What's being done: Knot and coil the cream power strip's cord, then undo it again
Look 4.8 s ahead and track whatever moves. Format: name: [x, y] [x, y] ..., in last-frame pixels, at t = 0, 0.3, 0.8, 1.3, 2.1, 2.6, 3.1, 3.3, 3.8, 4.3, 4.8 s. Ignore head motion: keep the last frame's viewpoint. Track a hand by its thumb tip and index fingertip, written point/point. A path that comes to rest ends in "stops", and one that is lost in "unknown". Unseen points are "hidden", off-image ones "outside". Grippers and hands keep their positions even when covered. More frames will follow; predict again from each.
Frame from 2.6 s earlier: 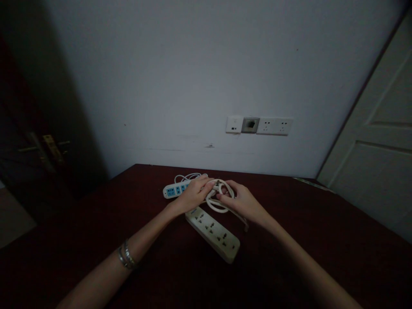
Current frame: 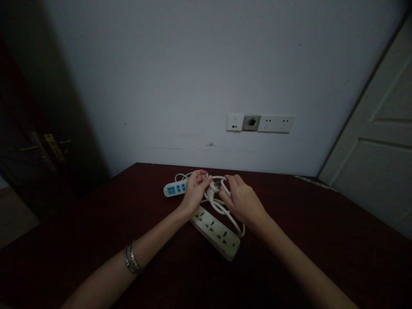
cream power strip's cord with plug: [217, 197] [217, 197] [210, 195] [221, 188] [241, 196] [236, 185] [235, 190] [234, 192] [227, 185] [225, 185] [228, 189]
left hand: [213, 177]/[208, 174] [210, 178]/[208, 174] [203, 182]/[201, 178] [209, 175]/[212, 175] [221, 201]/[228, 199] [220, 187]/[220, 199] [223, 194]/[229, 198] [228, 202]/[233, 191] [230, 197]/[222, 180] [228, 197]/[220, 175] [238, 209]/[227, 178]
right hand: [221, 188]/[222, 182] [222, 186]/[217, 178] [207, 203]/[209, 189] [226, 181]/[222, 180] [268, 156]/[271, 158] [268, 164]/[277, 164] [265, 157]/[271, 163] [268, 155]/[265, 158] [253, 161]/[251, 159] [253, 161]/[254, 161] [236, 169]/[238, 173]

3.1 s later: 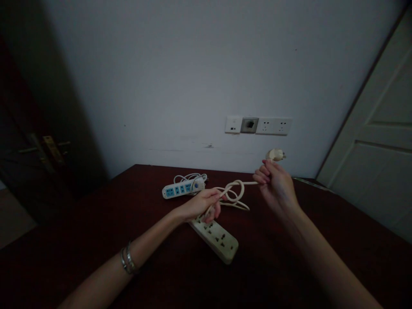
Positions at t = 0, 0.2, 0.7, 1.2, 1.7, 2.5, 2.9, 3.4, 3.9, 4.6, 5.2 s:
cream power strip's cord with plug: [233, 192] [233, 195] [225, 188] [223, 187] [226, 191] [217, 190] [220, 191] [221, 193] [220, 194] [214, 197] [217, 202]
left hand: [222, 197]/[227, 200] [227, 204]/[232, 193] [229, 199]/[220, 182] [226, 199]/[218, 177] [236, 211]/[226, 180] [223, 192]/[217, 176] [225, 196]/[216, 174] [228, 204]/[220, 179] [229, 209]/[221, 182] [216, 187]/[212, 174] [211, 202]/[213, 194]
right hand: [263, 159]/[268, 165] [265, 157]/[262, 160] [250, 163]/[248, 162] [250, 164]/[251, 163] [234, 171]/[236, 175] [228, 181]/[225, 168] [231, 184]/[229, 180] [225, 193]/[221, 187] [224, 194]/[214, 188] [223, 192]/[216, 194] [223, 186]/[222, 185]

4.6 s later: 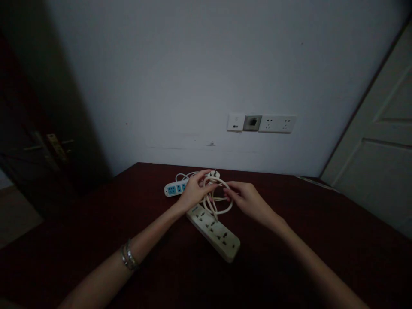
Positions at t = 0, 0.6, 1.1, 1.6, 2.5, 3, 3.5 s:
cream power strip's cord with plug: [216, 196] [218, 201] [220, 201] [219, 196] [234, 185] [232, 181] [233, 193]
left hand: [218, 185]/[214, 173] [212, 200]/[215, 192] [218, 198]/[219, 182] [219, 191]/[217, 176] [209, 180]/[213, 177] [205, 172]/[208, 179] [219, 195]/[222, 197]
right hand: [225, 191]/[218, 192] [225, 184]/[224, 183] [230, 180]/[227, 181] [210, 203]/[219, 198] [281, 153]/[283, 155] [303, 154]/[306, 152] [318, 151]/[324, 149]

